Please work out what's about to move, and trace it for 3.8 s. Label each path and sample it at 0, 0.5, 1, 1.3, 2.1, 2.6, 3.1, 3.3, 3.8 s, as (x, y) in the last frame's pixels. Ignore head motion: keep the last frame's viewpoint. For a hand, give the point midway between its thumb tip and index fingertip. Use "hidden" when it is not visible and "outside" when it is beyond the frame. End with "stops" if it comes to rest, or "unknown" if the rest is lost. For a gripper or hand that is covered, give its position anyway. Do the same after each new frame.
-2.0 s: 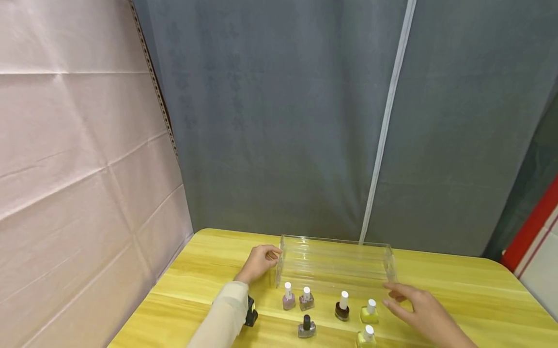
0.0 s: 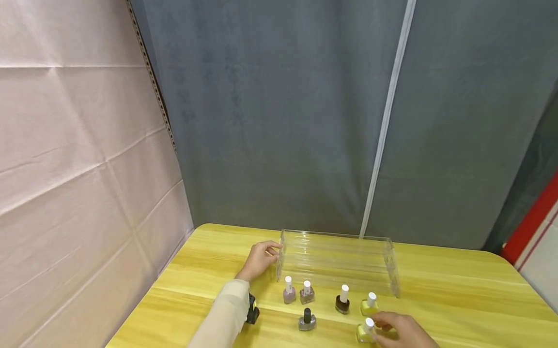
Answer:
yellow nail polish bottle with white cap: (366, 331) (366, 330) (366, 330) (366, 330) (368, 324) (371, 315) (372, 303) (373, 298) (371, 286)
right hand: (372, 335) (369, 338) (369, 338) (369, 337) (372, 332) (373, 321) (377, 311) (377, 306) (375, 292)

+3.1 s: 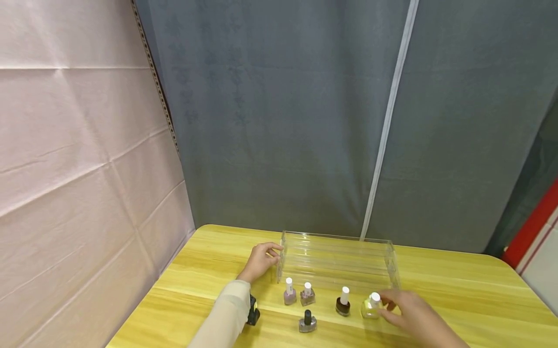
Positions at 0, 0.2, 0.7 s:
yellow nail polish bottle with white cap: (372, 304) (373, 299) (371, 287)
right hand: (377, 312) (377, 308) (376, 294)

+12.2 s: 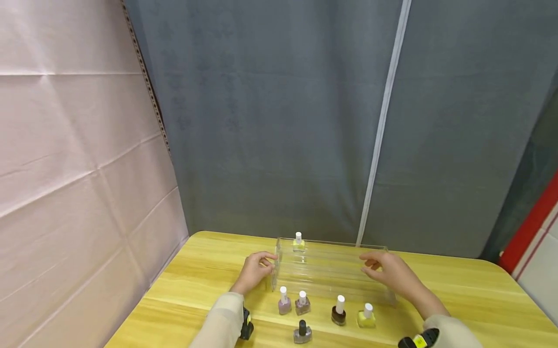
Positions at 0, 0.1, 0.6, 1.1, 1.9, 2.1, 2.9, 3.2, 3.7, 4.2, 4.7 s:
right hand: (362, 266) (363, 268) (369, 280) (375, 292) (376, 311) (374, 314) (371, 321) (371, 322) (371, 322) (370, 320) (371, 316)

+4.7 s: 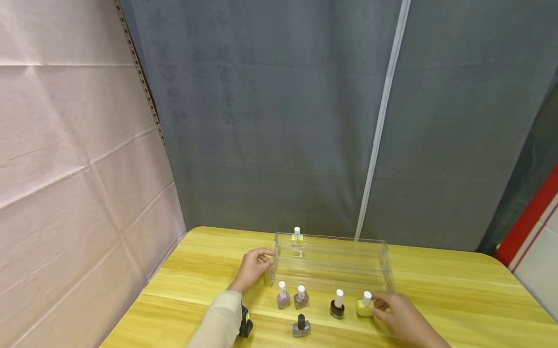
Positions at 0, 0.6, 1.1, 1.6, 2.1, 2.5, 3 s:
yellow nail polish bottle with white cap: (365, 304) (367, 295) (364, 284) (360, 275) (354, 264) (349, 256) (343, 249)
right hand: (370, 310) (372, 301) (369, 288) (365, 279) (359, 268) (355, 259) (349, 252)

